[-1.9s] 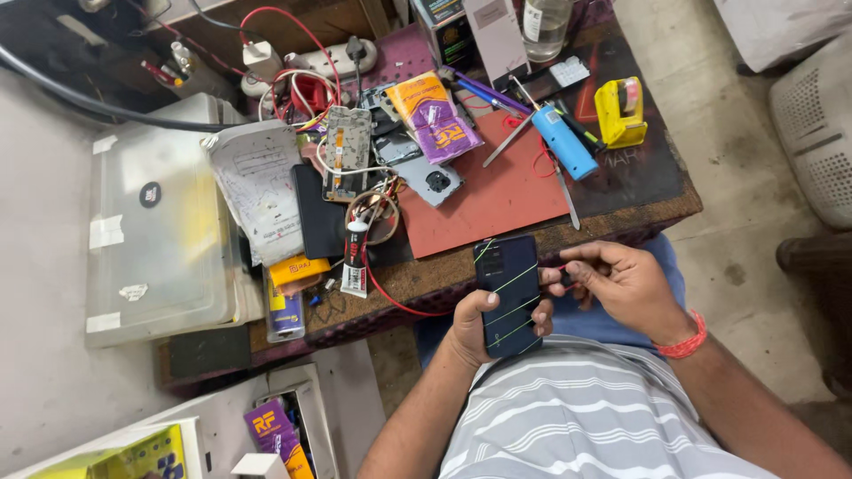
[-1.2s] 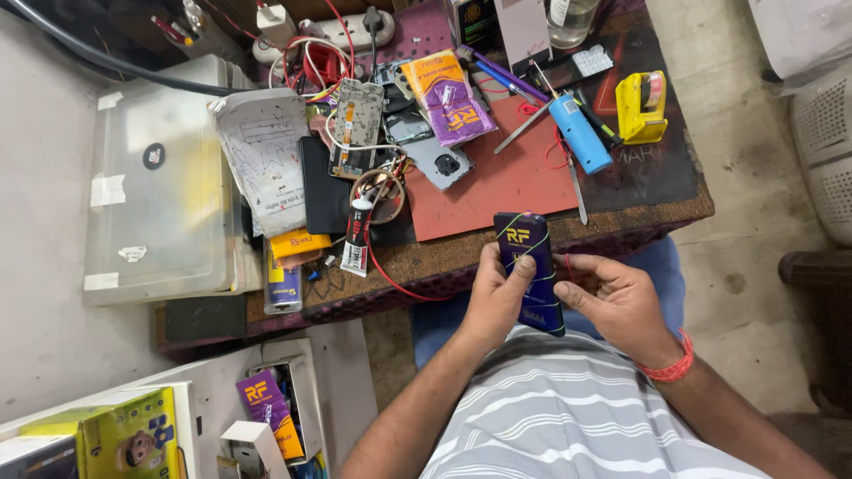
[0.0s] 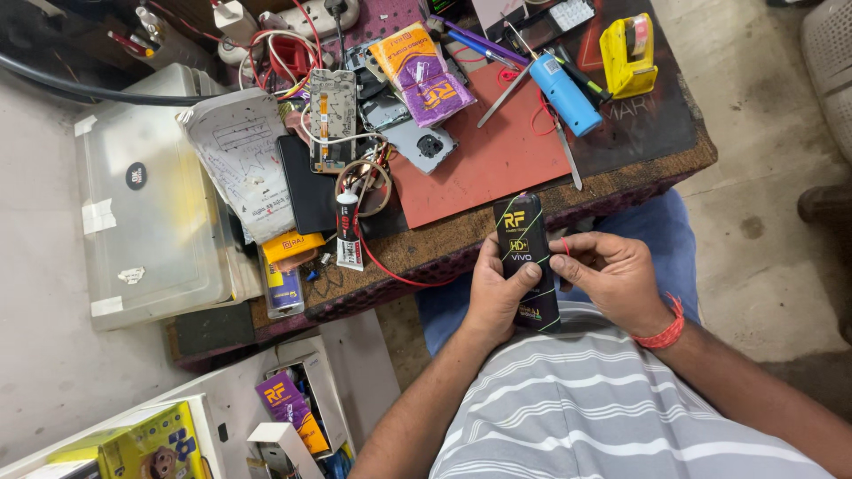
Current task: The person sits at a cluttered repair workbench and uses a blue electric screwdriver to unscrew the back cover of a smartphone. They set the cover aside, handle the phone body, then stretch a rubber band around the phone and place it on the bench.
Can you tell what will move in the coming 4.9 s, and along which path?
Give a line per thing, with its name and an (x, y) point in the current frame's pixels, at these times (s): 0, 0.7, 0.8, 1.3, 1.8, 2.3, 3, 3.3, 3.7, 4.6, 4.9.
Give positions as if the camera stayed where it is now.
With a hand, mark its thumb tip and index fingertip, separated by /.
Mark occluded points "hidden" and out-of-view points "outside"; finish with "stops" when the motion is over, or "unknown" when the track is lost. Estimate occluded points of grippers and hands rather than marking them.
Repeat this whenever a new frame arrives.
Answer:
smartphone with RF-printed screen film: (527, 262) (524, 256) (524, 258) (557, 271) (569, 286) (569, 310) (555, 248) (539, 207) (556, 281) (500, 263) (497, 258)
red rubber band: (567, 247) (581, 248) (597, 238) (611, 217) (627, 232) (618, 264) (568, 199) (536, 191) (558, 280) (645, 237) (575, 236)
left hand: (535, 265)/(520, 235) (528, 249)/(509, 223) (527, 251)/(509, 228) (569, 293)/(552, 233) (572, 319)/(554, 282) (561, 341)/(558, 299) (556, 236)/(551, 218) (510, 201)/(525, 187) (505, 257)/(549, 266) (485, 286)/(537, 261) (508, 270)/(532, 245)
right hand: (557, 261)/(554, 246) (591, 243)/(573, 228) (593, 242)/(589, 215) (618, 238)/(597, 203) (654, 264)/(600, 220) (643, 296)/(586, 249) (571, 261)/(560, 227) (566, 283)/(557, 220) (595, 279)/(598, 278) (739, 158)/(729, 193) (679, 266)/(609, 262)

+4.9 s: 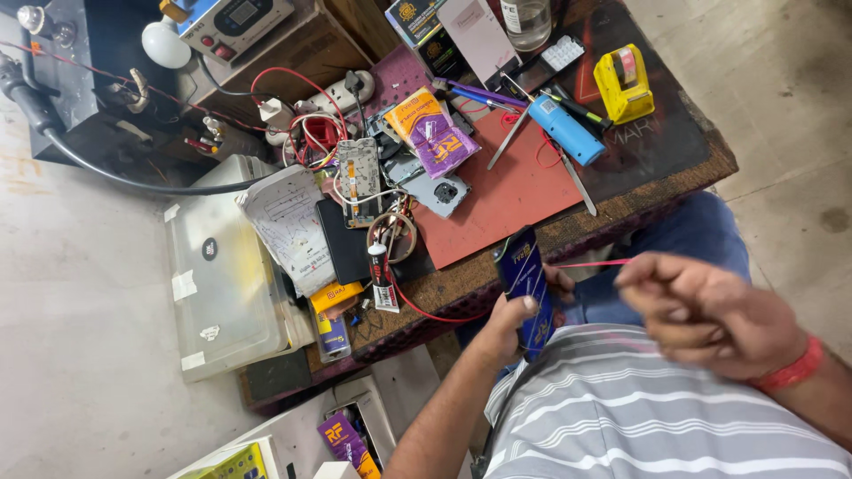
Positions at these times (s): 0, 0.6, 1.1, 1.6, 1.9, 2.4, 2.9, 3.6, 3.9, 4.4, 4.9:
smartphone with RF-printed screen film: (524, 291) (557, 317) (525, 315) (532, 287) (547, 306) (536, 332) (546, 319) (552, 306) (551, 307) (549, 298) (574, 299)
red rubber band: (592, 265) (600, 322) (598, 295) (605, 284) (554, 306) (584, 293) (608, 296) (560, 311) (560, 311) (591, 287) (596, 293)
left hand: (534, 303)/(559, 274) (573, 357)/(577, 346) (546, 361)/(561, 309) (571, 319)/(543, 279) (572, 317)/(558, 289) (530, 350)/(565, 303) (501, 323)/(575, 288) (545, 348)/(576, 299) (554, 341)/(566, 288) (583, 319)/(536, 266) (614, 338)/(537, 276)
right hand: (701, 287)/(633, 287) (604, 341)/(610, 367) (664, 308)/(646, 319) (727, 277)/(733, 296) (586, 344)/(577, 319) (618, 292)/(594, 296) (654, 272)/(633, 253) (569, 320)/(565, 297) (558, 314)/(560, 294) (650, 311)/(630, 299) (608, 381)/(579, 325)

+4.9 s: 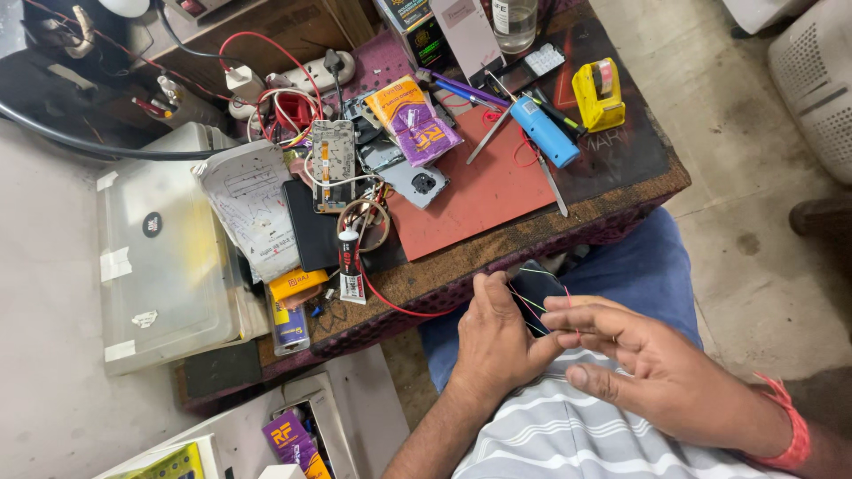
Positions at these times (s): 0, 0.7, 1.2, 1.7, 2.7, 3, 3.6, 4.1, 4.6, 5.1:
smartphone with RF-printed screen film: (539, 298) (536, 308) (523, 255) (486, 247) (489, 274) (489, 283) (486, 289) (501, 293) (527, 303) (568, 322)
red rubber band: (564, 291) (543, 267) (531, 253) (491, 252) (492, 280) (492, 291) (489, 297) (504, 305) (530, 316) hidden
red rubber band: (526, 153) (526, 153) (526, 153) (526, 153) (526, 153) (520, 150) (522, 197) (523, 239) (582, 257) (557, 285)
blue electric screwdriver: (543, 132) (543, 132) (543, 132) (543, 132) (543, 132) (543, 132) (551, 113) (544, 124) stops
left hand: (574, 337)/(506, 275) (539, 327)/(566, 301) (408, 243)/(504, 223) (400, 252)/(463, 196) (427, 250)/(493, 226) (420, 258)/(489, 232) (418, 267)/(488, 240) (437, 257)/(517, 243) (477, 264)/(548, 268) (551, 288)/(563, 283)
right hand: (573, 376)/(546, 322) (638, 246)/(618, 206) (584, 238)/(580, 201) (541, 291)/(537, 239) (554, 229)/(552, 210) (520, 160)/(524, 157) (528, 142)/(547, 144) (541, 241)/(544, 250) (628, 237)/(628, 243) (567, 330)/(551, 245)

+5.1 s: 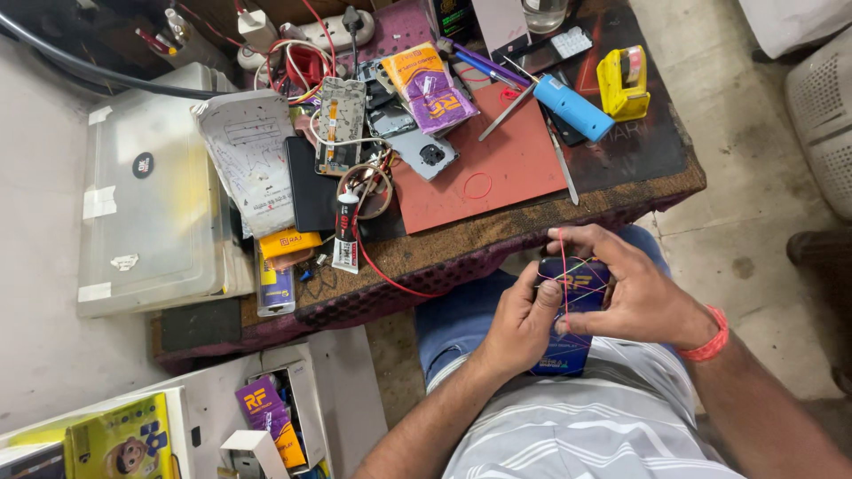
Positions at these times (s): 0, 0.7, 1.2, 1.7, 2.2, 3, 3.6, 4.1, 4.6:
smartphone with RF-printed screen film: (567, 315) (520, 255) (502, 231) (447, 176) (427, 148) (456, 120) (496, 262) (476, 300) (456, 313)
red rubber band: (563, 273) (512, 268) (519, 262) (566, 215) (587, 174) (612, 115) (505, 284) hidden hidden
left hand: (554, 279)/(566, 276) (478, 215)/(493, 208) (492, 231)/(494, 231) (430, 180)/(434, 178) (408, 150)/(413, 147) (435, 123)/(437, 125) (491, 263)/(493, 261) (451, 282)/(479, 250) (410, 304)/(461, 264)
right hand: (566, 323)/(560, 234) (542, 324)/(546, 253) (560, 288)/(557, 273) (635, 213)/(637, 239) (686, 150)/(667, 189) (726, 87)/(683, 48) (523, 283)/(513, 246) (523, 278)/(516, 273) (457, 69)/(463, 65)

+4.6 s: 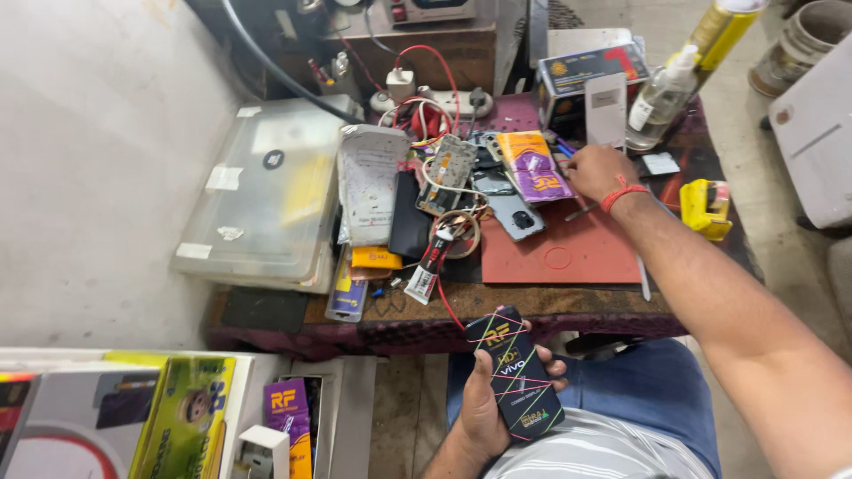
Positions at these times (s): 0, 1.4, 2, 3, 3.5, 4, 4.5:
smartphone with RF-printed screen film: (514, 373) (598, 393) (602, 396) (517, 251) (558, 195) (642, 342) (622, 364)
red rubber band: hidden (644, 362) (676, 388) (616, 352) (707, 251) (686, 319) (645, 362)
left hand: (476, 351)/(525, 328) (592, 366)/(632, 372) (605, 382)/(625, 383) (506, 215)/(501, 215) (531, 158)/(544, 156) (673, 348)/(669, 331) (636, 329)/(639, 334)
right hand: (556, 164)/(559, 162) (650, 364)/(640, 359) (663, 409)/(670, 343) (679, 419)/(682, 447) (816, 291)/(745, 262) (679, 327)/(671, 275) (693, 327)/(677, 328)

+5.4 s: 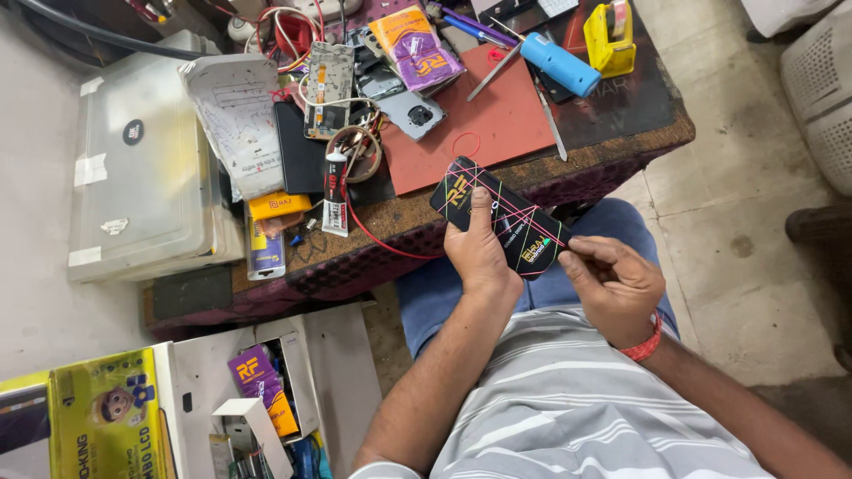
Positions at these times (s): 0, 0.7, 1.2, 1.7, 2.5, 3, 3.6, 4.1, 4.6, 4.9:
smartphone with RF-printed screen film: (499, 218) (498, 220) (494, 220) (494, 218) (506, 237) (474, 271) (465, 260) (510, 281) (533, 288) (539, 284)
red rubber band: (526, 221) (525, 225) (521, 225) (521, 221) (506, 222) hidden hidden hidden hidden hidden
red rubber band: (497, 55) (497, 55) (497, 55) (497, 55) (497, 55) (497, 55) (489, 6) (555, 244) (596, 246) (552, 258)
left hand: (478, 187)/(478, 186) (482, 190)/(481, 189) (477, 192)/(474, 190) (468, 189)/(470, 188) (401, 239)/(476, 207) (427, 243)/(482, 221) (382, 232)/(470, 203) (449, 239)/(532, 244) (517, 259)/(553, 253) (542, 255)/(542, 241)
right hand: (569, 254)/(577, 244) (571, 249)/(577, 243) (566, 248)/(574, 242) (556, 255)/(568, 244) (561, 223)/(552, 195) (493, 63)/(493, 54) outside/(492, 0) (566, 239)/(559, 227) (583, 264)/(574, 214) (552, 307)/(537, 242)

